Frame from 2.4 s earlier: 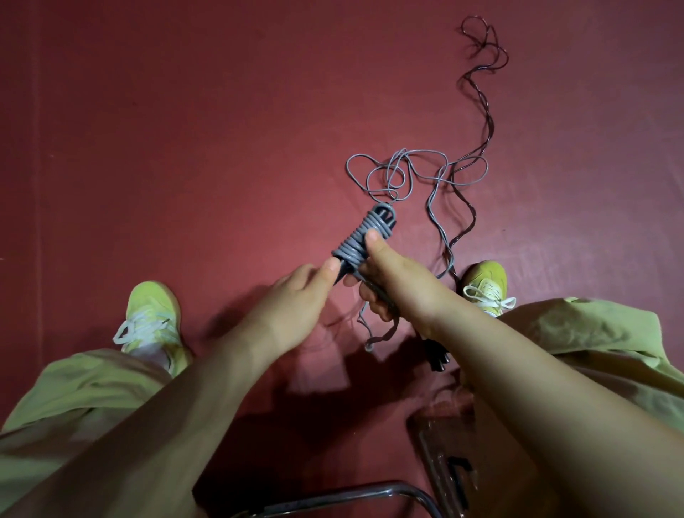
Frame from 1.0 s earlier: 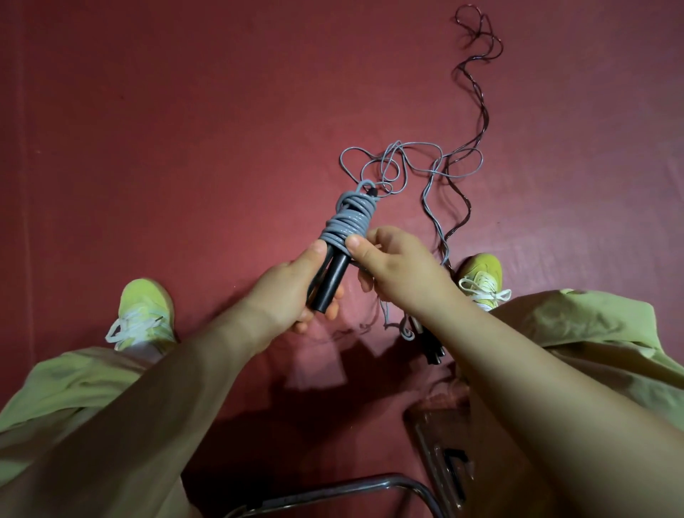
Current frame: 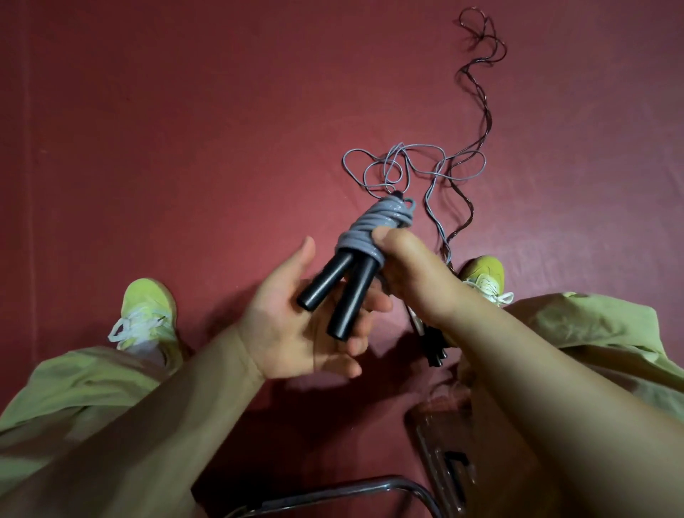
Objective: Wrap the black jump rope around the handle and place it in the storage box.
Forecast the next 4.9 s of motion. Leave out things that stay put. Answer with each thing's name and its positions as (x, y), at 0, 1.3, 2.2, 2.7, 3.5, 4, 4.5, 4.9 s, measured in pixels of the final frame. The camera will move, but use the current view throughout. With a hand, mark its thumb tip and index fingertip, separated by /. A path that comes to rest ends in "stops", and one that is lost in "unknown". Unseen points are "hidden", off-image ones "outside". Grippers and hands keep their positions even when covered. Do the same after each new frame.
gray jump rope with black handles: (363, 244) (364, 250) (349, 246) (359, 247) (350, 255) (355, 263) (365, 251) (347, 255)
left hand: (328, 240)/(399, 312) (334, 254)/(363, 308) (336, 242)/(335, 300) (357, 276)/(332, 289) (327, 248)/(354, 312) (344, 276)/(321, 299) (325, 238)/(391, 312) (311, 232)/(356, 300)
right hand: (356, 234)/(342, 285) (356, 244)/(359, 274) (353, 233)/(358, 300) (349, 248)/(357, 280) (353, 249)/(373, 294) (354, 238)/(355, 285) (372, 248)/(364, 261) (355, 236)/(373, 283)

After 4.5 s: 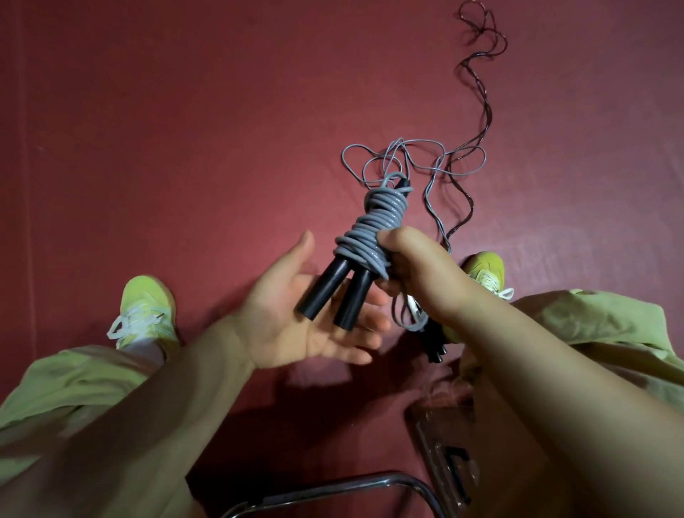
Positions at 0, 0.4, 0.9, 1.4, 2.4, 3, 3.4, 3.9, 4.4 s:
gray jump rope with black handles: (363, 246) (345, 250) (349, 255) (358, 262) (344, 254) (349, 267) (339, 265) (351, 255) (350, 292)
left hand: (323, 232)/(390, 307) (309, 226)/(355, 295) (325, 245)/(349, 296) (339, 253)/(341, 285) (324, 235)/(349, 295) (337, 256)/(342, 300) (317, 248)/(334, 295) (354, 266)/(325, 284) (316, 257)/(381, 359)
right hand: (370, 242)/(363, 255) (354, 231)/(372, 278) (355, 229)/(360, 285) (348, 233)/(356, 270) (351, 234)/(365, 282) (354, 236)/(350, 286) (342, 232)/(350, 291) (357, 232)/(359, 278) (378, 290)/(375, 286)

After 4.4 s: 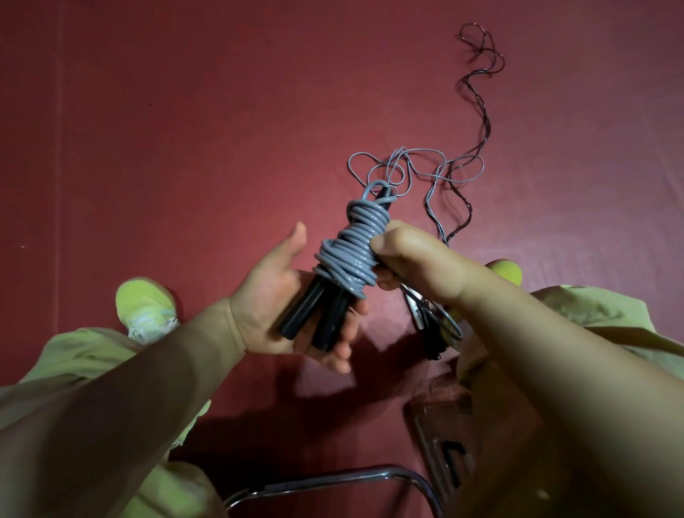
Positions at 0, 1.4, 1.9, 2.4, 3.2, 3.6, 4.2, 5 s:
gray jump rope with black handles: (348, 260) (343, 259) (337, 262) (341, 266) (316, 247) (322, 246) (336, 259) (335, 282)
left hand: (320, 227)/(374, 317) (354, 286)/(345, 264) (366, 296)/(348, 245) (363, 294)/(359, 221) (340, 269)/(314, 231) (346, 266)/(323, 204) (340, 255)/(328, 214) (352, 302)/(353, 243)
right hand: (372, 255)/(370, 259) (355, 293)/(341, 277) (344, 264)/(340, 267) (342, 241)/(367, 267) (362, 245)/(375, 240) (368, 220)/(363, 218) (367, 223)/(367, 228) (353, 257)/(367, 261)

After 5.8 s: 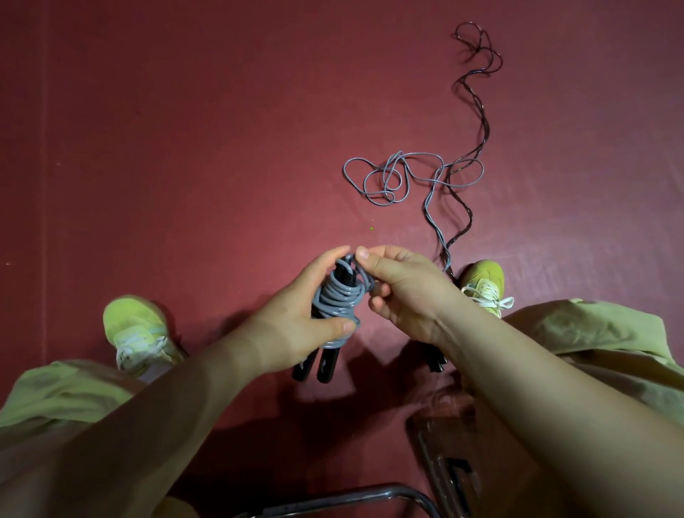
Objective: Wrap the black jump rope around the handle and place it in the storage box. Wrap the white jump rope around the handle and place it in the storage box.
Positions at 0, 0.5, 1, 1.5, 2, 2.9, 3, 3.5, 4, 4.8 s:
gray jump rope with black handles: (337, 304) (336, 299) (342, 309) (378, 305) outside (566, 450) (566, 453) outside hidden hidden
gray jump rope with white handles: (416, 179) (416, 179) (416, 179) (416, 179) (416, 179) (416, 179) (416, 179) (416, 179) (416, 179) (431, 212)
left hand: (361, 325)/(357, 245) (359, 315)/(356, 236) (360, 331)/(367, 252) (390, 294)/(356, 212) outside (623, 452)/(575, 415) (627, 444)/(575, 407) outside/(667, 268) (359, 283)/(327, 243) (321, 303)/(314, 301)
right hand: (349, 250)/(356, 259) (349, 262)/(348, 260) (352, 271)/(354, 270) (415, 249)/(383, 257) outside (563, 453)/(549, 456) (562, 460)/(553, 467) outside/(683, 361) (411, 262)/(400, 256) (393, 285)/(404, 288)

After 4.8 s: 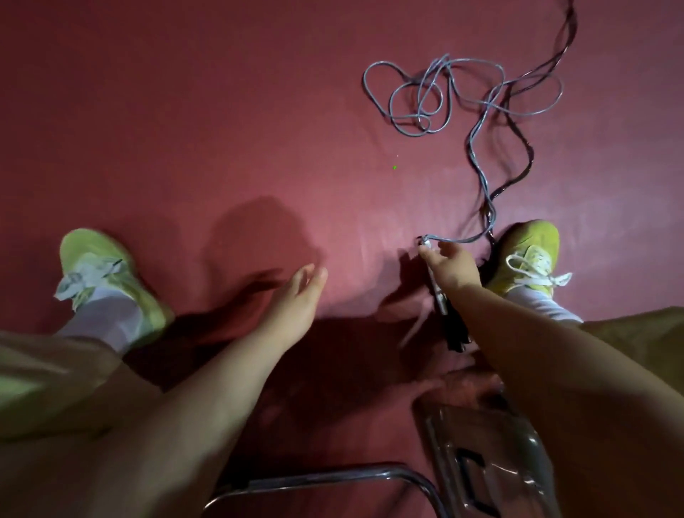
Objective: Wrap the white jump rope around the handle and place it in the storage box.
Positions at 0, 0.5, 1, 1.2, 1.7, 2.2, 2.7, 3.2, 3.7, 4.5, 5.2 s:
gray jump rope with white handles: (476, 150) (361, 258) (346, 238) (354, 268) (336, 279) (302, 239) (299, 272) (330, 302) (321, 262) (295, 241) (381, 339)
left hand: (323, 270)/(313, 263) (323, 253)/(323, 251) (368, 376)/(366, 360) outside/(376, 487) (377, 481)/(364, 413) (361, 404)/(327, 309) (322, 355)/(321, 313) unknown
right hand: (417, 247)/(428, 250) (354, 244)/(359, 250) (324, 206)/(347, 240) (382, 189)/(408, 284) (321, 180)/(360, 292) (403, 163)/(354, 287) (345, 331)/(324, 324) (371, 203)/(418, 311) (364, 208)/(421, 280) (350, 203)/(355, 307) (359, 326)/(383, 326)

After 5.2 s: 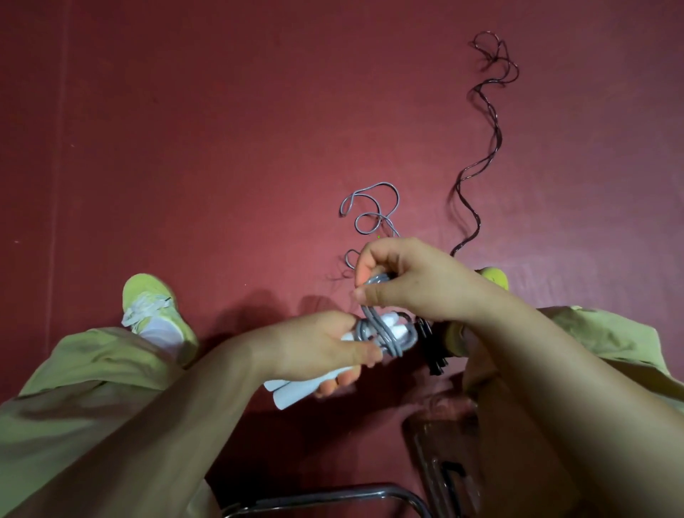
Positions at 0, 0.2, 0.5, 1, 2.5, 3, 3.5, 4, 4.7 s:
gray jump rope with white handles: (369, 340) (353, 319) (325, 283) (318, 271) (346, 325) (335, 296) (330, 293) (342, 285) (350, 285)
left hand: (382, 346)/(369, 357) (392, 321)/(368, 335) (335, 253)/(347, 289) (339, 261)/(333, 284) (363, 338)/(372, 322) (357, 311)/(368, 292) (354, 286)/(366, 283) (350, 314)/(362, 330) (350, 295)/(323, 301)
right hand: (351, 294)/(361, 289) (344, 264)/(376, 275) (353, 243)/(356, 283) (350, 234)/(356, 289) (365, 291)/(362, 295) (362, 236)/(362, 270) (341, 246)/(361, 283) (364, 241)/(364, 297) (345, 257)/(351, 295)

